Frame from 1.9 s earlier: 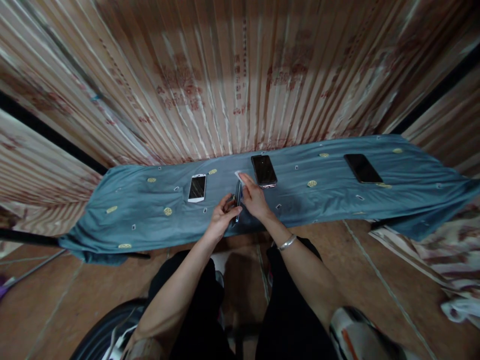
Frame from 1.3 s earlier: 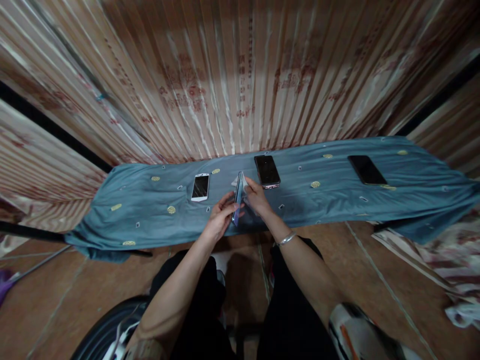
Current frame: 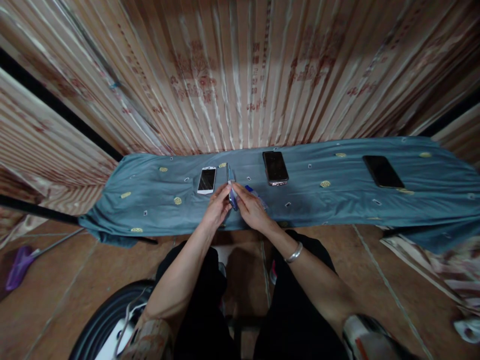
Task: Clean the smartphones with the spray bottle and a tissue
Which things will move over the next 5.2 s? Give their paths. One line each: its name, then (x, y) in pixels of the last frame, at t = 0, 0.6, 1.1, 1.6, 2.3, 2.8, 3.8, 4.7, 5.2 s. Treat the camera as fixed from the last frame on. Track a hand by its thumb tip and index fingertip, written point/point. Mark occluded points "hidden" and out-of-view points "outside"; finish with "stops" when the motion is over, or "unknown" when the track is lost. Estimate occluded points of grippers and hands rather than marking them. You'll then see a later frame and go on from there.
white tissue: (231, 185) (233, 187) (233, 191) (230, 198) (232, 201) (235, 213) (248, 194) (253, 196) (249, 195)
left hand: (233, 185)/(231, 185) (240, 190)/(230, 183) (232, 183)/(229, 187) (232, 184)/(228, 188) (218, 182)/(223, 180) (219, 183)/(223, 180) (236, 191)/(236, 188) (238, 191)/(238, 186) (240, 193)/(240, 186)
right hand: (238, 199)/(227, 182) (245, 198)/(229, 185) (244, 204)/(226, 194) (242, 210)/(224, 200) (244, 215)/(226, 208) (242, 207)/(233, 203) (251, 194)/(244, 188) (256, 191)/(249, 186) (250, 191)/(243, 189)

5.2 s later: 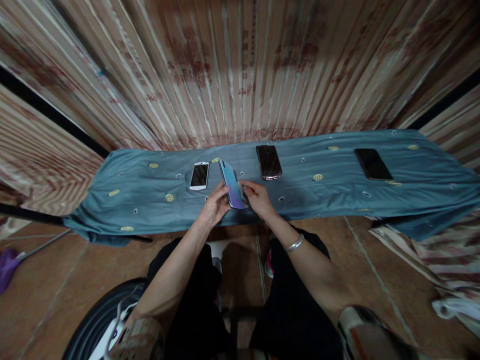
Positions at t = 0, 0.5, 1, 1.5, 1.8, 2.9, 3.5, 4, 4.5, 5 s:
blue-purple gradient smartphone: (232, 185) (239, 191) (239, 192) (238, 192) (233, 189) (213, 179) (217, 176) (222, 180) (215, 183) (235, 188)
white tissue: (241, 190) (241, 183) (240, 176) (238, 177) (231, 175) (228, 192) hidden hidden hidden hidden
left hand: (232, 188)/(232, 181) (239, 196)/(242, 187) (237, 192)/(242, 188) (234, 189)/(241, 189) (228, 184)/(233, 188) (207, 173)/(215, 177) (218, 174)/(220, 177) (226, 180)/(224, 173) (215, 184)/(212, 173) (233, 188)/(228, 179)

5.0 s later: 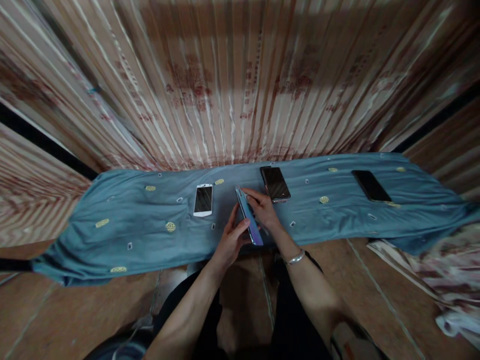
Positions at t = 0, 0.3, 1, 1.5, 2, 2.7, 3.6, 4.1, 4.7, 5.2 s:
blue-purple gradient smartphone: (249, 216) (263, 218) (248, 205) (230, 197) (222, 195) (229, 198) (253, 211) (258, 217) (254, 218) (245, 210)
white tissue: hidden (255, 190) (244, 196) (237, 206) (234, 208) (241, 213) (250, 200) (255, 193) (247, 195) (241, 204)
left hand: (249, 219)/(238, 204) (263, 218)/(253, 206) (251, 203)/(241, 196) (231, 195)/(224, 192) (224, 195)/(220, 192) (228, 199)/(225, 193) (252, 211)/(250, 199) (255, 215)/(256, 206) (251, 211)/(254, 207) (243, 205)/(246, 204)
right hand: (246, 197)/(238, 190) (261, 196)/(252, 187) (256, 208)/(244, 199) (245, 216)/(235, 207) (242, 218)/(233, 209) (245, 215)/(236, 209) (258, 203)/(249, 196) (260, 199)/(252, 193) (255, 203)/(245, 199) (251, 211)/(241, 206)

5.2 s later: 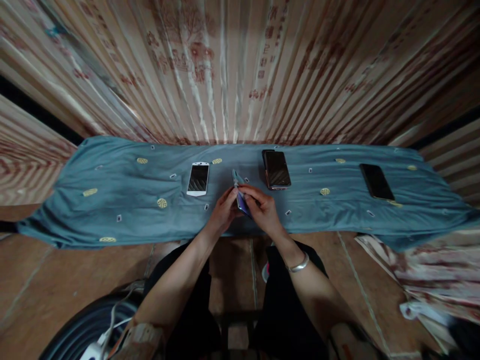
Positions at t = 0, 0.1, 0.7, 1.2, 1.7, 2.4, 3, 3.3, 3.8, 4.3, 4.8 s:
blue-purple gradient smartphone: (240, 194) (239, 193) (232, 185) (228, 183) (235, 185) (252, 197) (255, 202) (254, 200) (247, 194) (240, 189) (232, 183)
white tissue: (236, 187) (236, 187) (234, 195) (239, 202) (243, 200) (252, 184) (256, 179) (254, 180) (250, 185) (246, 189) (242, 195)
left hand: (239, 189)/(242, 188) (238, 188)/(241, 188) (231, 182)/(233, 190) (227, 181)/(232, 186) (234, 184)/(237, 184) (253, 198)/(249, 186) (257, 203)/(251, 189) (256, 201)/(250, 187) (248, 195)/(244, 183) (241, 190)/(238, 178) (233, 183)/(229, 175)
right hand: (246, 196)/(236, 190) (246, 196)/(235, 191) (244, 202)/(232, 198) (246, 202)/(235, 201) (248, 201)/(238, 197) (255, 190)/(247, 180) (258, 186)/(251, 176) (257, 187)/(250, 176) (252, 192)/(245, 182) (250, 196)/(240, 186) (246, 200)/(236, 191)

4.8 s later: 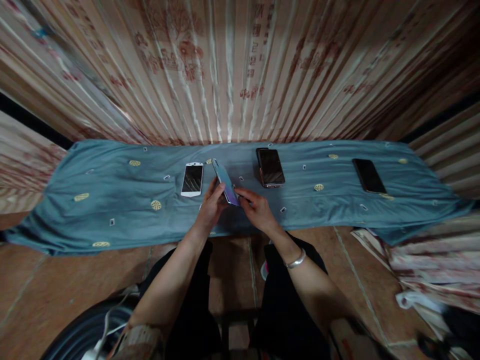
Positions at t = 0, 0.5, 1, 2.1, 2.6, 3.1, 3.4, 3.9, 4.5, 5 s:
blue-purple gradient smartphone: (226, 183) (220, 180) (225, 182) (247, 200) (248, 202) (241, 193) (236, 188) (231, 182) stops
white tissue: (236, 194) (236, 199) (232, 192) (245, 179) hidden hidden hidden hidden (249, 207) (249, 210)
left hand: (226, 183)/(223, 175) (221, 179)/(220, 176) (225, 183)/(227, 179) (246, 199)/(243, 186) (248, 202)/(244, 187) (244, 196)/(233, 183) (241, 193)/(227, 179) (236, 188)/(221, 175) (217, 181)/(220, 180) (223, 182)/(227, 178)
right hand: (240, 199)/(230, 191) (240, 201)/(229, 195) (240, 200)/(228, 193) (247, 186)/(240, 177) (248, 182)/(244, 176) (243, 188)/(237, 179) (240, 191)/(234, 181) (233, 202)/(230, 188) (246, 193)/(245, 187) (242, 196)/(241, 189)

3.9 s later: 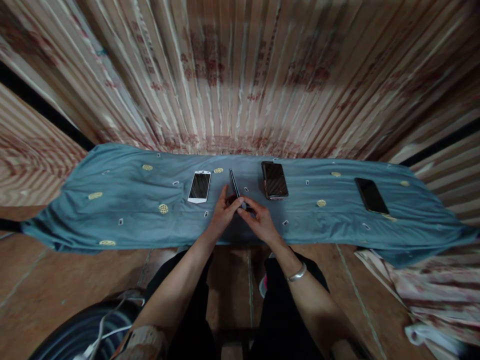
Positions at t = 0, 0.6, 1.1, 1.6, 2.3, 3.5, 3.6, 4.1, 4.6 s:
blue-purple gradient smartphone: (237, 191) (241, 191) (239, 192) (240, 196) (245, 200) (249, 216) (248, 216) (248, 206) (243, 199)
white tissue: hidden (253, 217) (253, 219) (259, 208) (258, 198) (251, 188) (248, 190) (240, 198) (240, 205)
left hand: (242, 198)/(228, 184) (225, 189)/(227, 189) (230, 190)/(234, 187) (232, 194)/(233, 191) (237, 196)/(236, 193) (248, 209)/(250, 205) (248, 208)/(249, 204) (240, 200)/(241, 204) (234, 196)/(235, 199)
right hand: (238, 210)/(236, 197) (251, 203)/(250, 197) (248, 205)/(247, 199) (259, 196)/(256, 190) (260, 201)/(253, 191) (259, 202)/(247, 189) (257, 204)/(244, 192) (249, 211)/(236, 202) (241, 219)/(227, 215)

